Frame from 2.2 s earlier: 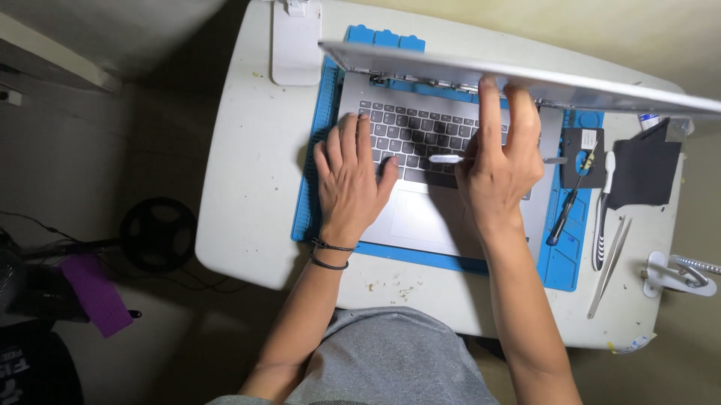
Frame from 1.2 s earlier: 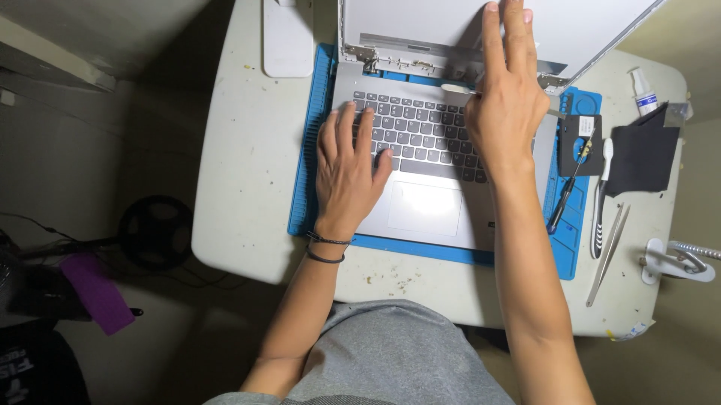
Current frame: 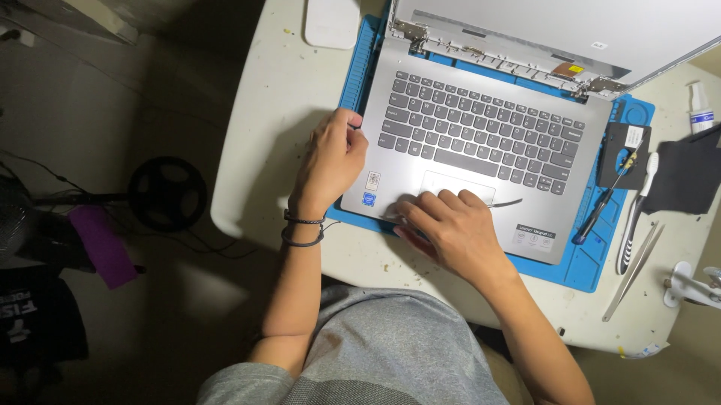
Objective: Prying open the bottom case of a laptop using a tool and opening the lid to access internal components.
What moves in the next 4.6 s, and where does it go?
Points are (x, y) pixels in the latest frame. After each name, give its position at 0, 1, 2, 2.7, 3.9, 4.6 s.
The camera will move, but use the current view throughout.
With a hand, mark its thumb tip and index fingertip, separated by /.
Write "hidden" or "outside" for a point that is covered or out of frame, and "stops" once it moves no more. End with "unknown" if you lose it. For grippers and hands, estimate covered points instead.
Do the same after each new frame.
flat metal pry tool: (456, 211) (471, 253) (434, 240) (402, 233) (469, 261) (456, 249)
left hand: (353, 130)/(355, 126) (358, 134)/(357, 139) (348, 142)/(351, 152) (349, 146)/(351, 155) (354, 163)/(348, 149) (357, 165)/(347, 149)
right hand: (399, 223)/(403, 210) (440, 246)/(433, 238) (400, 233)/(399, 230) (380, 223)/(369, 220) (436, 238)/(429, 244) (426, 235)/(413, 237)

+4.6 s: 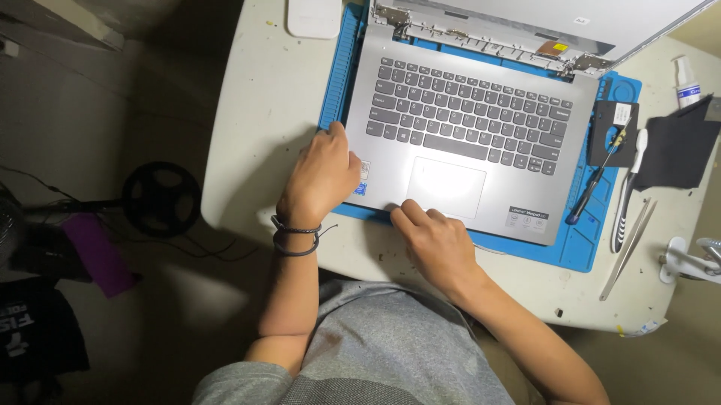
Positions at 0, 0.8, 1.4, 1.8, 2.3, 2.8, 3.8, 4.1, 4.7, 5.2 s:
flat metal pry tool: (447, 234) (497, 249) (506, 248) (512, 249) (560, 261) (549, 252) (558, 256) (559, 255) (581, 278) (587, 266)
left hand: (345, 155)/(334, 140) (389, 219)/(414, 135) (402, 222)/(421, 138) (419, 226)/(460, 149) (464, 229)/(502, 185) (473, 230)/(500, 204) (482, 229)/(507, 200) (484, 228)/(507, 201) (496, 235)/(519, 213) (500, 233)/(518, 213)
right hand: (417, 222)/(405, 225) (469, 240)/(456, 230) (462, 228)/(460, 235) (483, 236)/(471, 236) (518, 237)/(511, 248) (507, 238)/(501, 245) (522, 243)/(512, 249) (529, 244)/(516, 249) (538, 245)/(534, 255) (550, 246)/(538, 255)

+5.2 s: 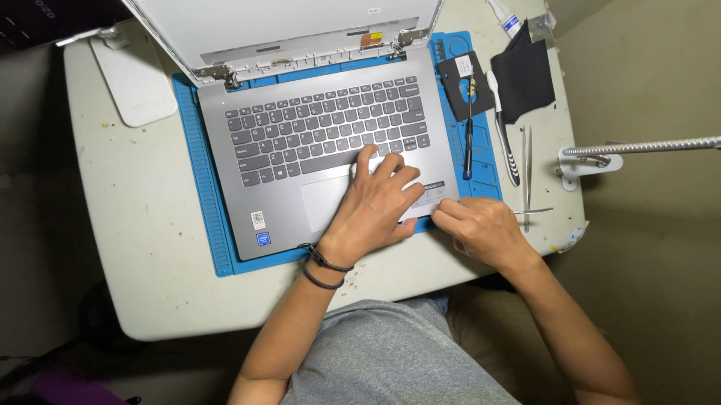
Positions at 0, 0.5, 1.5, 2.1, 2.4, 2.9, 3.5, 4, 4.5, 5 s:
flat metal pry tool: (493, 214) (500, 220) (496, 210) (512, 212) (518, 207) (520, 227) (528, 207) (515, 228) (515, 230) (511, 209)
left hand: (410, 218)/(415, 195) (416, 217)/(429, 185) (431, 215)/(457, 180) (432, 213)/(460, 178) (434, 213)/(460, 183) (441, 210)/(465, 179) (446, 208)/(463, 184) (450, 206)/(472, 185) (461, 197)/(467, 186) (463, 198)/(462, 197)
right hand: (458, 210)/(451, 223) (474, 214)/(460, 220) (458, 207)/(453, 217) (467, 210)/(463, 214) (477, 205)/(472, 214) (476, 210)/(478, 217) (494, 204)/(480, 207) (483, 206)/(479, 214) (479, 206)/(479, 212) (480, 186)/(476, 191)

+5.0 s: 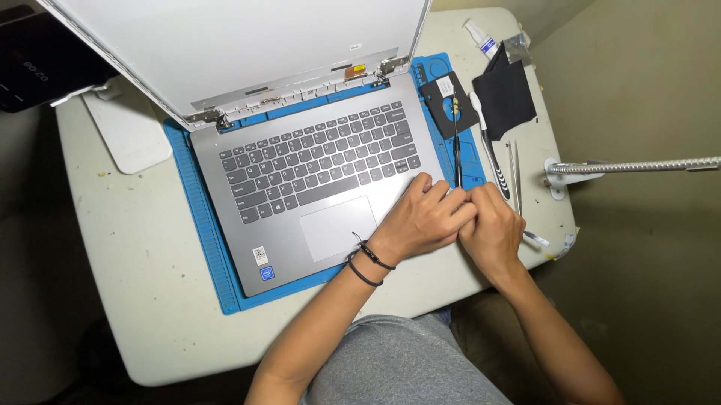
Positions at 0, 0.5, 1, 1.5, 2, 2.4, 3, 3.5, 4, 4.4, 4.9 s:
silver Lenovo laptop: (318, 155) (317, 155) (318, 155) (316, 156) (318, 156) (318, 156) (307, 153) (293, 153) (316, 165) (328, 173) (329, 176)
flat metal pry tool: (502, 222) (495, 223) (498, 218) (500, 219) (498, 225) (496, 220) (470, 50) (459, 62) (492, 115) (486, 151) (481, 168)
left hand: (456, 217)/(454, 216) (452, 201)/(451, 226) (458, 203)/(459, 225) (455, 208)/(453, 226) (458, 205)/(456, 226) (459, 214)/(449, 226) (127, 95)/(56, 54) (78, 102)/(118, 86) (116, 182)/(157, 166) (158, 217)/(173, 189) (194, 246)/(194, 222)
right hand: (471, 202)/(467, 207) (466, 199)/(461, 202) (472, 198)/(466, 199) (466, 198)/(463, 200) (465, 200)/(462, 202) (472, 192)/(472, 191) (440, 6)/outside outside (517, 69)/(480, 75) (499, 125)/(479, 115) (481, 166)/(459, 129)

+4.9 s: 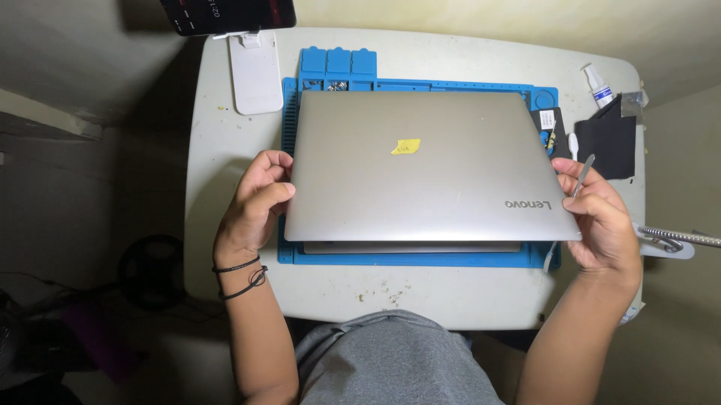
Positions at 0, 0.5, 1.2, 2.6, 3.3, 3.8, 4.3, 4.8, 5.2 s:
silver Lenovo laptop: (422, 169) (420, 170) (415, 176) (415, 175) (425, 162) (425, 156) (432, 147) (451, 175) (463, 166)
flat metal pry tool: (569, 209) (564, 213) (544, 204) (531, 190) (555, 200) (554, 197) (572, 187) (597, 197) (620, 206)
left hand: (289, 189)/(292, 170) (292, 195)/(294, 175) (300, 209)/(298, 190) (301, 183)/(300, 175) (276, 174)/(291, 129) (313, 179)/(306, 140) (323, 161)/(324, 136) (308, 185)/(304, 148) (311, 184)/(311, 187)
right hand: (570, 206)/(557, 165) (560, 210)/(551, 173) (529, 216)/(529, 190) (525, 183)/(522, 179) (570, 180)/(550, 142) (533, 185)/(548, 141) (529, 180)/(558, 136) (565, 191)/(588, 155) (606, 180)/(589, 201)

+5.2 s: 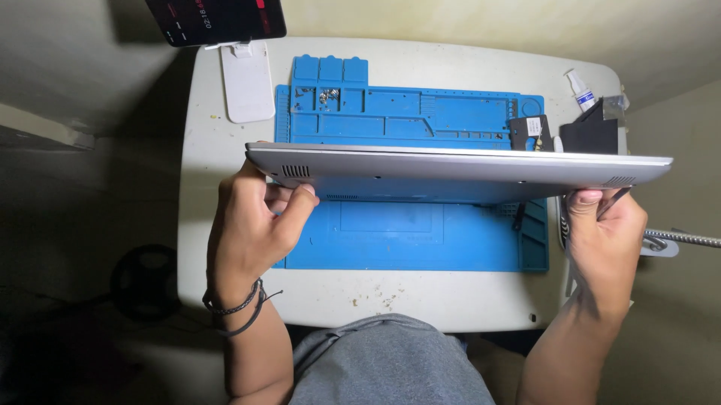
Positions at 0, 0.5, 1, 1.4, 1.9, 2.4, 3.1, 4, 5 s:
silver Lenovo laptop: (451, 171) (430, 156) (414, 158) (409, 174) (408, 188) (406, 195) (406, 195) (399, 191) (401, 193)
flat metal pry tool: (603, 207) (585, 143) (542, 153) (518, 158) (512, 169) (501, 175) (503, 183) (491, 187) (384, 261)
left hand: (303, 190)/(303, 193) (313, 145)/(288, 173) (333, 119)/(314, 101) (335, 137)/(314, 113) (332, 152)/(304, 130) (330, 163)/(297, 146) (321, 170)/(297, 153) (295, 182)/(298, 169) (295, 202)/(298, 184)
right hand: (588, 182)/(574, 203) (569, 122)/(589, 174) (523, 129)/(515, 141) (512, 151)/(510, 154) (502, 158)/(506, 160) (495, 169)/(511, 171) (494, 171)/(514, 174) (459, 186)/(491, 173) (347, 268)/(348, 261)

